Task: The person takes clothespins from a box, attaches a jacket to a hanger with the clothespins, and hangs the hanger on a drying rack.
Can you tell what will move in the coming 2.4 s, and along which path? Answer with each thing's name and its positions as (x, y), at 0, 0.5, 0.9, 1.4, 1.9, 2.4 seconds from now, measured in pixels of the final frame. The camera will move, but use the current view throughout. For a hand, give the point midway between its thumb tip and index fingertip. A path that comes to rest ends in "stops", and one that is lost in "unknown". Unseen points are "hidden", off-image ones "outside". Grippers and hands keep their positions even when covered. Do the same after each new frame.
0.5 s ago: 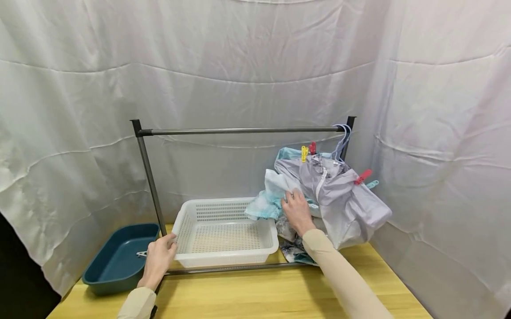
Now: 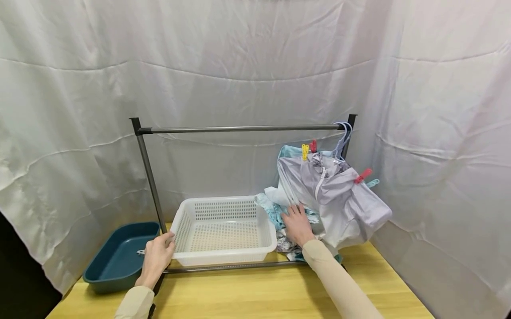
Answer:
light blue and white garment: (279, 206) (282, 207) (284, 207) (289, 213) stops
right hand: (285, 219) (261, 215) (267, 214) (277, 225) (283, 222) unknown

